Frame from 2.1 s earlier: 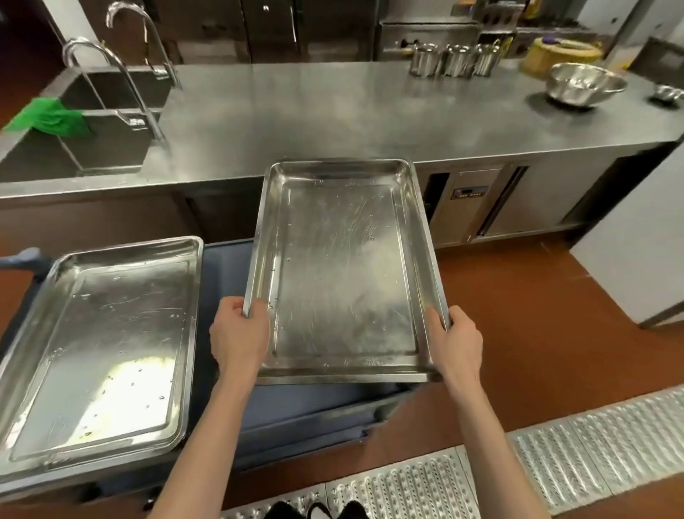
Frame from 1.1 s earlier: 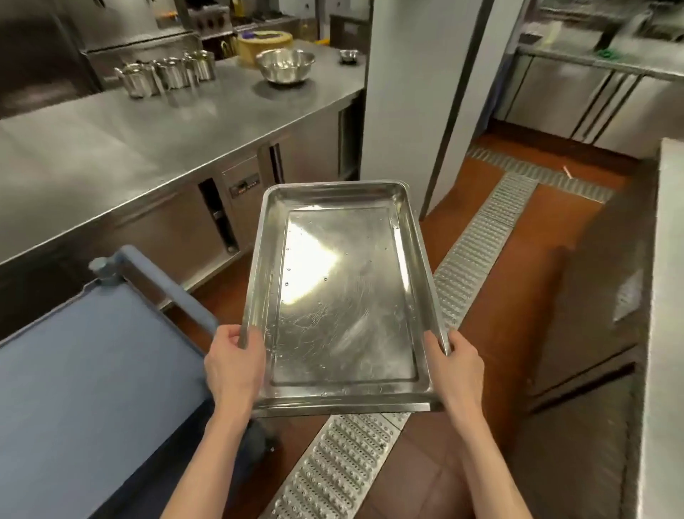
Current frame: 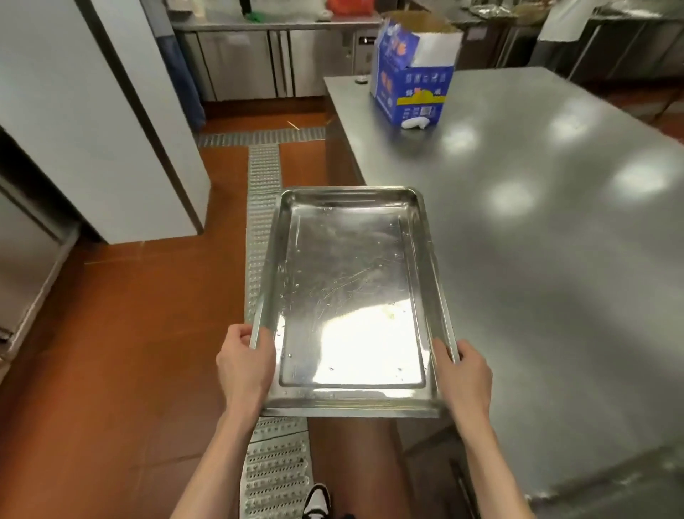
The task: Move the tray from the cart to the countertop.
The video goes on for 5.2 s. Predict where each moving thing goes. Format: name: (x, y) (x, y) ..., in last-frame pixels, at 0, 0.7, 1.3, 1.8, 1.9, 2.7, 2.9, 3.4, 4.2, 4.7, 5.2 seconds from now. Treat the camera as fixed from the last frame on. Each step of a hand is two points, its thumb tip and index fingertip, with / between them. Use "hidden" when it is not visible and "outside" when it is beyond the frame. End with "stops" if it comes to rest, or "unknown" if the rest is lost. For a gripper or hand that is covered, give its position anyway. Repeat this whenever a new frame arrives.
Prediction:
rectangular stainless steel tray: (351, 295) (470, 314) (648, 443) outside outside outside outside outside outside stops
left hand: (261, 327)/(258, 329) (384, 296)/(381, 297) (511, 391)/(505, 376) (581, 475)/(579, 473) (585, 489)/(583, 486) (575, 499)/(575, 493) (577, 499)/(570, 484) (576, 496)/(571, 480) (630, 457)/(634, 442) (554, 327)/(568, 308) (387, 246)/(400, 225)
right hand: (442, 342)/(451, 369) (545, 406)/(537, 438) outside outside outside outside outside outside outside outside (604, 323)/(570, 276)

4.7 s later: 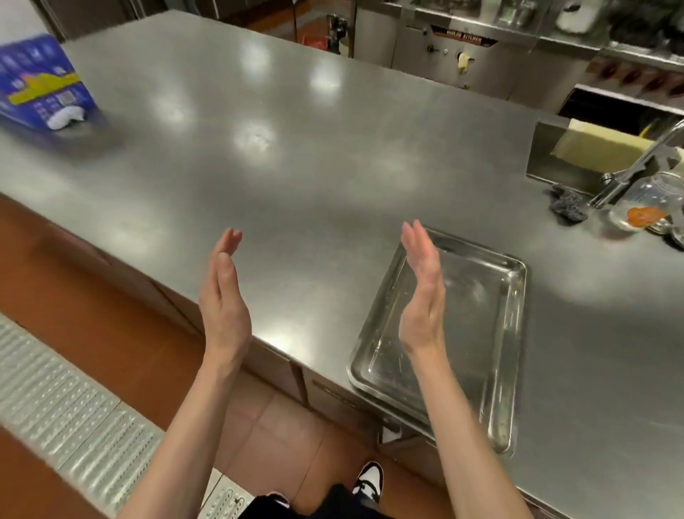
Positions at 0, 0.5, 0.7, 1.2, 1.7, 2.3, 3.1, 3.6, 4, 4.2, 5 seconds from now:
left hand: (222, 255)/(230, 230) outside outside outside unknown
right hand: (431, 262)/(416, 225) (202, 238)/(192, 208) (103, 241)/(91, 210) outside unknown

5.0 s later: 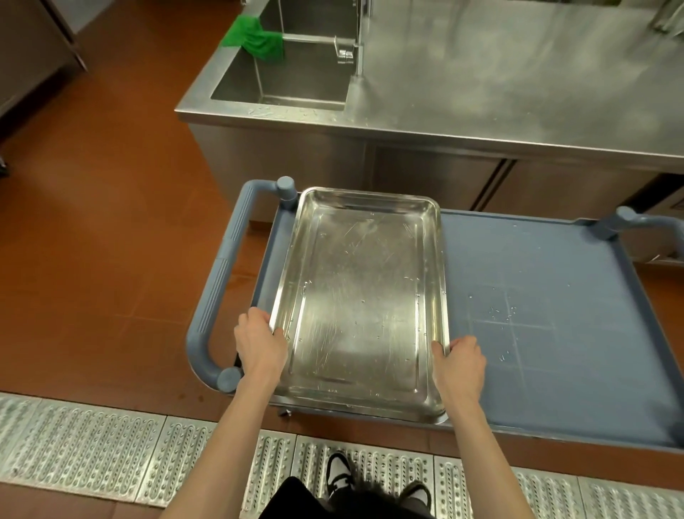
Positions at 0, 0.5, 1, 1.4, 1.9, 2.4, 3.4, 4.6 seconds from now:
rectangular stainless steel tray: (361, 297) (363, 298) (387, 283) (479, 288) outside outside hidden hidden
left hand: (275, 331)/(270, 322) (276, 324)/(272, 326) (296, 298)/(289, 303) (372, 290)/(368, 295) (557, 355)/(553, 357) outside outside unknown
right hand: (436, 343)/(449, 352) (446, 339)/(457, 354) (478, 336)/(473, 364) (591, 370)/(578, 401) outside outside unknown

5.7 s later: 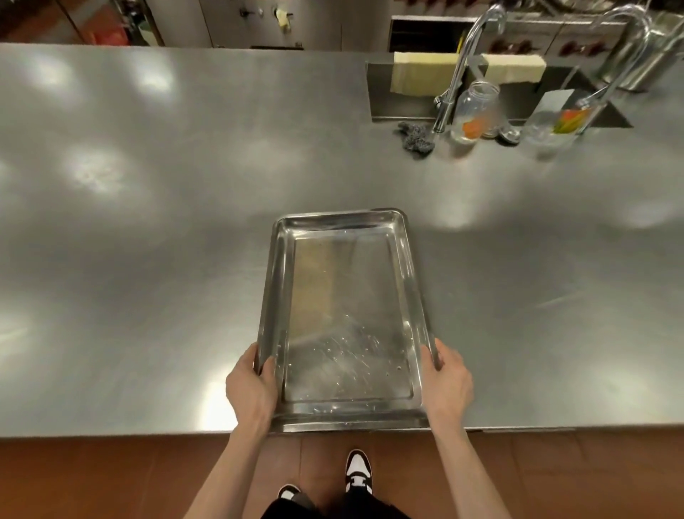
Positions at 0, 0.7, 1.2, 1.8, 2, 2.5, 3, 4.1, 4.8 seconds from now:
left hand: (269, 358)/(268, 343) (269, 360)/(269, 354) (273, 351)/(265, 343) (236, 314)/(236, 293) (166, 321)/(172, 294) outside unknown
right hand: (426, 347)/(436, 340) (422, 357)/(430, 345) (423, 352)/(429, 345) (421, 282)/(402, 260) (368, 264)/(338, 237) outside outside unknown

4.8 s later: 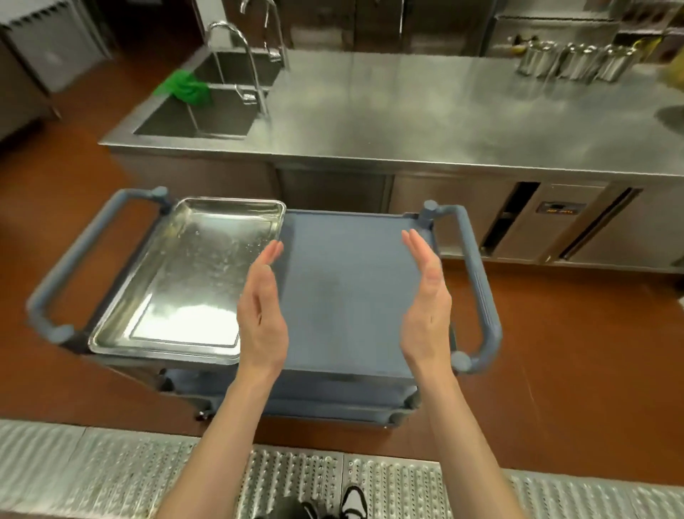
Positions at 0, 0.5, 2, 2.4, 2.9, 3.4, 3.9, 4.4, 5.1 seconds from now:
rectangular stainless steel tray: (198, 276) (198, 276) (204, 280) (228, 267) (316, 266) (450, 333) (639, 489) outside outside
left hand: (265, 270)/(278, 242) (150, 268)/(166, 249) (116, 287)/(121, 285) (143, 271)/(146, 267) (224, 259)/(229, 255) (342, 297)/(347, 290) (498, 383)/(504, 379) outside outside
right hand: (427, 265)/(412, 233) (289, 237)/(283, 219) (258, 307)/(263, 308) (280, 296)/(281, 302) (370, 323)/(361, 351) (539, 454)/(515, 485) outside outside unknown

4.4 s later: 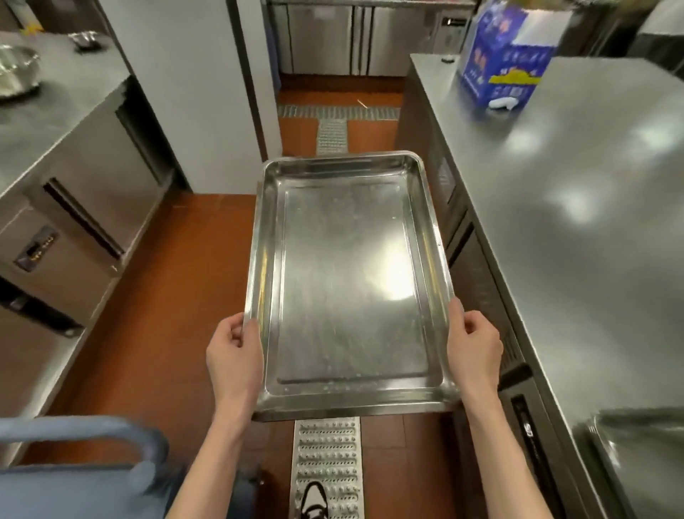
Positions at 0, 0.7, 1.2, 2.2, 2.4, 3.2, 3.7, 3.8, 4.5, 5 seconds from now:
rectangular stainless steel tray: (348, 279) (485, 281) (596, 323) outside outside outside outside outside outside outside
left hand: (249, 316)/(249, 310) (383, 272)/(383, 267) (480, 295)/(477, 288) (650, 347)/(663, 331) (666, 355)/(678, 348) (680, 416)/(680, 406) (667, 421)/(668, 411) (662, 420)/(664, 409) (659, 424)/(666, 412) (657, 423)/(664, 412)
right hand: (459, 298)/(452, 335) (604, 354)/(582, 381) outside outside outside outside outside outside outside outside

